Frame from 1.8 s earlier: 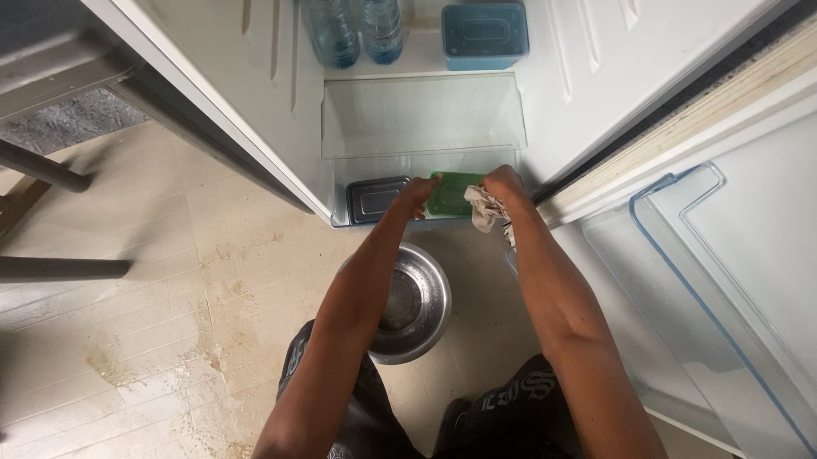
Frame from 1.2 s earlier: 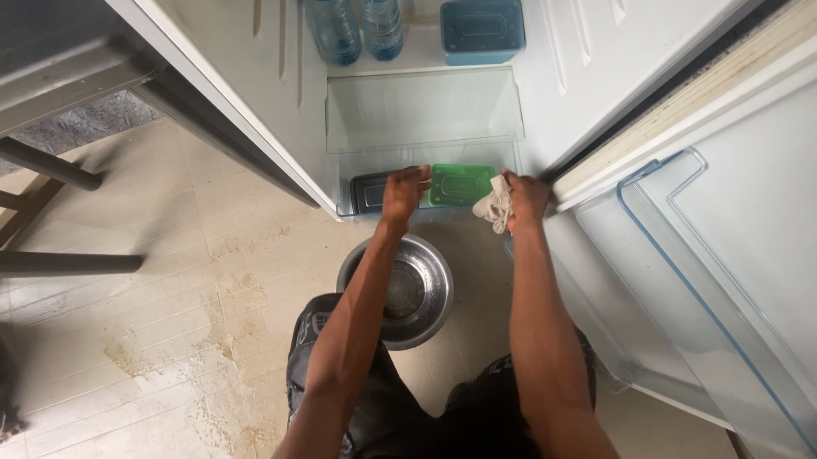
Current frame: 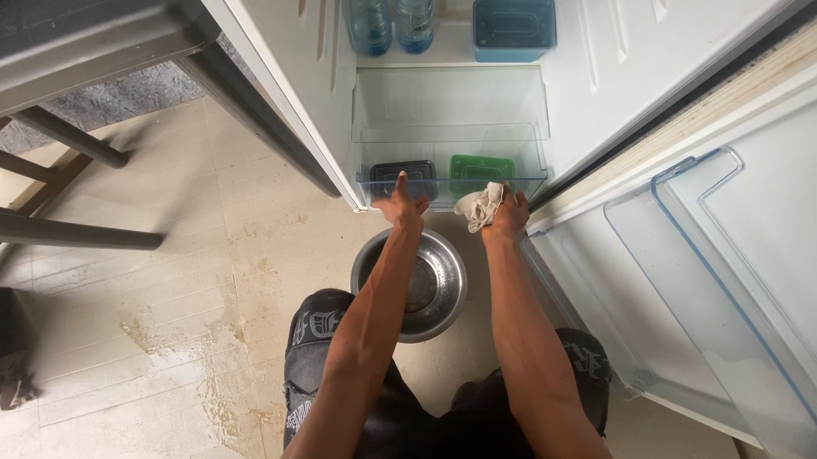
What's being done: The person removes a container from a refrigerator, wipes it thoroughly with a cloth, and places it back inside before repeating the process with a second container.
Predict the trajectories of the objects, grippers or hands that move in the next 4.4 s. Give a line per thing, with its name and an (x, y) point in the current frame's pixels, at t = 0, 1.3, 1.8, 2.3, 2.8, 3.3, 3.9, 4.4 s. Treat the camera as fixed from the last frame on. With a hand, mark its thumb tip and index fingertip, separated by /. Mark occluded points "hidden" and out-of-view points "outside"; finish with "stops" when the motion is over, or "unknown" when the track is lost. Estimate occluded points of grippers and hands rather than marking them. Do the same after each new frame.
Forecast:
clear plastic fridge drawer: (449, 170) (446, 115) (443, 113) outside stops
off-white cloth: (479, 207) (483, 187) (480, 187) (471, 197) (413, 205) (300, 192) (214, 180) (144, 124)
left hand: (404, 174)/(375, 198) (388, 166)/(389, 168) (381, 164)/(386, 165) (391, 192)/(408, 192) (357, 198)/(383, 195) (296, 200)/(294, 197) (214, 197)/(221, 191) (146, 143)/(157, 142)
right hand: (507, 185)/(518, 186) (501, 169)/(520, 164) (500, 164)/(518, 160) (493, 179)/(486, 172) (435, 186)/(424, 183) (309, 169)/(304, 162) (222, 169)/(224, 159) (135, 111)/(142, 90)

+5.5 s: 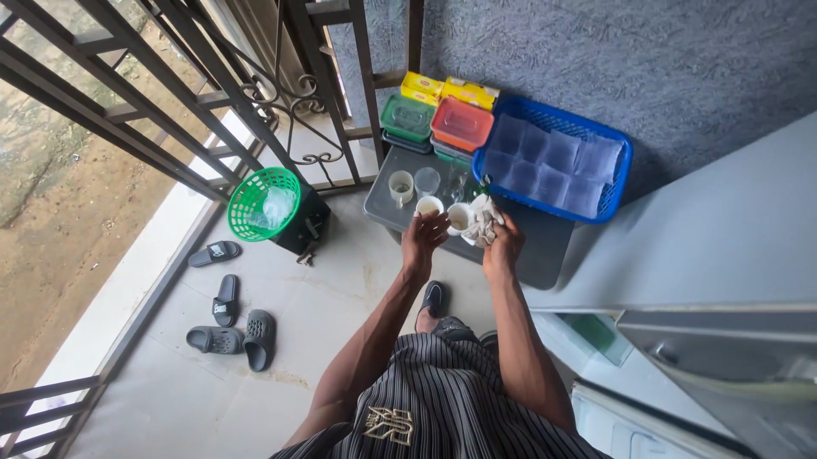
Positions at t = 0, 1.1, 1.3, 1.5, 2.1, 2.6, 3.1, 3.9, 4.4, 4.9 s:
off-white cloth: (481, 219) (466, 158) (471, 160) (481, 167) (484, 153) (498, 191) (470, 262) (447, 291) (434, 293) (428, 312)
red plastic container: (461, 125) (461, 125) (436, 122) (445, 123) (409, 112) (362, 292) outside outside outside outside
left hand: (416, 215)/(437, 213) (382, 137)/(394, 139) (400, 137)/(413, 145) (405, 139)/(419, 140) (408, 158)/(403, 140) (398, 228)/(405, 207) (439, 333)/(397, 263) (429, 314)/(416, 268) (439, 302)/(433, 256) (441, 309)/(426, 262)
right hand: (494, 221)/(492, 206) (468, 137)/(472, 127) (478, 140)/(479, 129) (486, 154)/(484, 145) (483, 144)/(478, 127) (506, 189)/(509, 171) (474, 275)/(473, 244) (446, 297)/(432, 285) (451, 301)/(434, 289) (446, 315)/(422, 302)

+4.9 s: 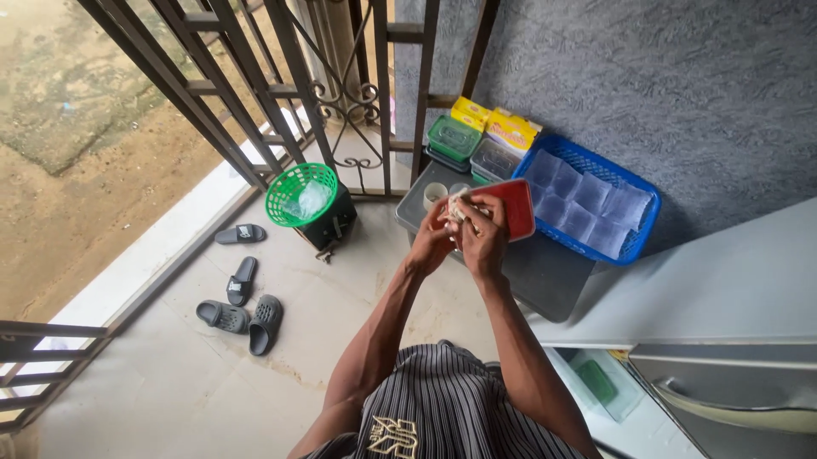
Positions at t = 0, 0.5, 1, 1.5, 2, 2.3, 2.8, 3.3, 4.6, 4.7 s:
off-white cloth: (456, 209) (493, 192) (453, 198) (434, 211) (485, 188) (456, 207) (497, 186) (457, 209) (458, 200) (451, 212)
red plastic container: (495, 213) (475, 217) (480, 205) (474, 207) (477, 213) (501, 207) (489, 210) (484, 191) (461, 196) (466, 197)
left hand: (457, 222)/(456, 193) (455, 237)/(454, 188) (457, 229)/(444, 185) (452, 233)/(436, 187) (462, 240)/(447, 186) (469, 227)/(459, 185) (478, 228)/(460, 185) (442, 204)/(448, 188) (432, 208)/(435, 190) (436, 209)/(438, 190)
right hand: (465, 218)/(457, 199) (484, 200)/(484, 184) (463, 208)/(455, 192) (447, 215)/(438, 206) (488, 195)/(486, 178) (461, 215)/(458, 204) (503, 194)/(503, 181) (464, 226)/(453, 211) (467, 212)/(463, 196) (461, 220)/(454, 206)

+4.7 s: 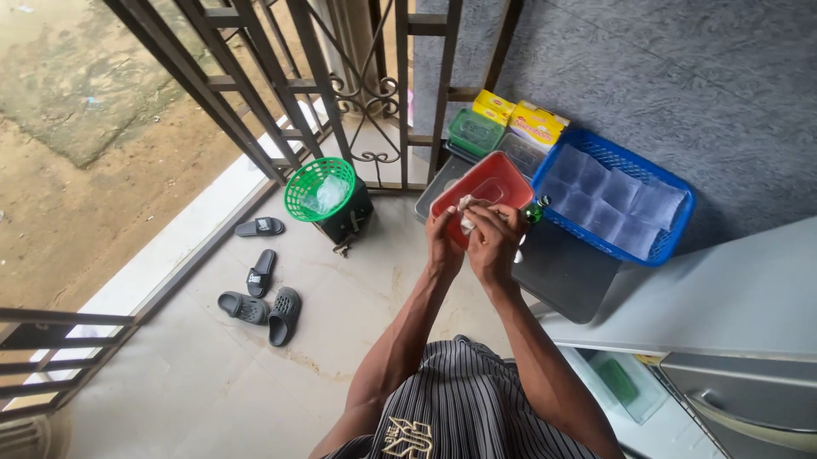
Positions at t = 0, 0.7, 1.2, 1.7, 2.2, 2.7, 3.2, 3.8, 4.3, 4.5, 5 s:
off-white cloth: (466, 212) (453, 215) (474, 171) (502, 196) (491, 199) (469, 206) (449, 201) (436, 191) (446, 202) (447, 202) (433, 217)
red plastic container: (481, 196) (469, 194) (461, 209) (470, 207) (463, 201) (459, 189) (461, 192) (479, 195) (485, 196) (482, 199) (457, 189)
left hand: (450, 209)/(452, 189) (439, 205)/(443, 191) (443, 216)/(438, 193) (448, 219)/(440, 194) (444, 213)/(438, 192) (432, 201)/(430, 185) (435, 202)/(432, 186) (435, 199)/(442, 181) (434, 191)/(449, 181) (437, 197)/(448, 186) (429, 197)/(431, 183)
right hand: (476, 219)/(469, 205) (465, 221)/(456, 211) (482, 180)/(474, 165) (507, 201)/(504, 188) (498, 211)/(497, 195) (478, 198)/(487, 193) (450, 201)/(462, 190) (448, 208)/(447, 193) (446, 214)/(447, 205) (446, 215)/(449, 211) (440, 233)/(439, 222)

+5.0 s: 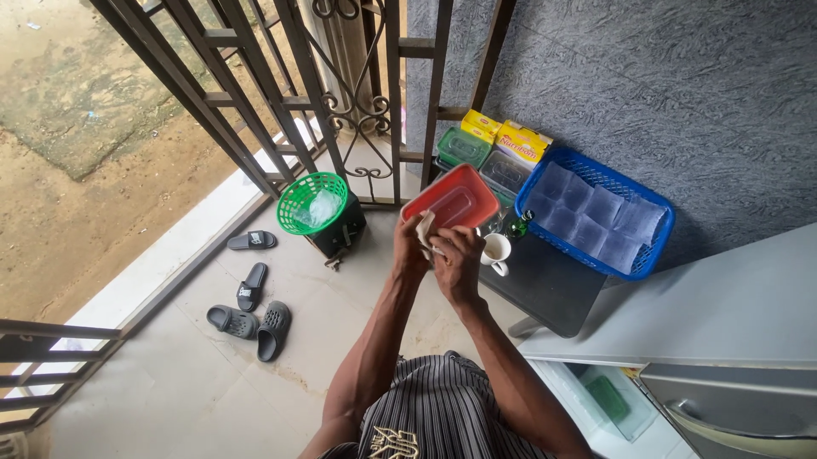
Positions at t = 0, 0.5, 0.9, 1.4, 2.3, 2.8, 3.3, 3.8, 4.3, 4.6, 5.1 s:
off-white cloth: (426, 232) (459, 215) (484, 182) (487, 195) (479, 179) (429, 218) (458, 204) (436, 204) (457, 191) (432, 214) (440, 242)
red plastic container: (451, 205) (447, 205) (453, 218) (448, 207) (458, 220) (471, 212) (469, 214) (474, 203) (470, 211) (474, 207) (466, 204)
left hand: (423, 213)/(426, 199) (419, 213)/(416, 198) (437, 228)/(431, 198) (428, 221)/(423, 197) (444, 230)/(435, 199) (436, 222)/(438, 204) (438, 219)/(442, 200) (436, 215)/(437, 198) (437, 217)/(444, 199) (420, 216)/(440, 203) (425, 209)/(433, 212)
right hand: (433, 248)/(432, 237) (463, 227)/(467, 216) (487, 201)/(489, 181) (490, 208)/(491, 189) (483, 196)/(485, 177) (436, 231)/(439, 216) (470, 204)/(469, 191) (439, 226)/(447, 200) (466, 201)/(465, 184) (445, 227)/(438, 216) (451, 242)/(439, 232)

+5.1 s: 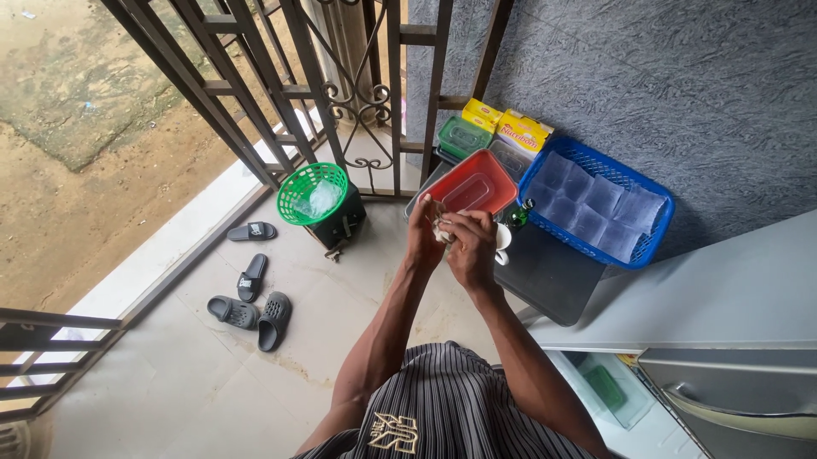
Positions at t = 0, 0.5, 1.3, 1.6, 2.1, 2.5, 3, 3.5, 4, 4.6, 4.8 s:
off-white cloth: (442, 229) (443, 225) (496, 179) (493, 180) (485, 188) (482, 193) (470, 207) (461, 213) (501, 175) (510, 181) (515, 191)
red plastic container: (467, 193) (466, 191) (468, 200) (468, 200) (474, 207) (477, 199) (483, 199) (481, 197) (476, 212) (479, 208) (480, 202)
left hand: (427, 198)/(434, 200) (428, 199)/(439, 200) (442, 206)/(448, 189) (442, 206)/(448, 190) (449, 208)/(456, 193) (444, 204)/(453, 189) (446, 204)/(453, 191) (445, 202)/(453, 191) (454, 212)/(459, 196) stops
right hand: (452, 230)/(440, 219) (458, 237)/(442, 226) (509, 194)/(501, 172) (506, 194)/(497, 174) (491, 199)/(487, 179) (482, 206)/(477, 195) (471, 217)/(470, 200) (465, 221)/(462, 206) (499, 182)/(503, 164) (508, 189)/(510, 170) (518, 204)/(514, 184)

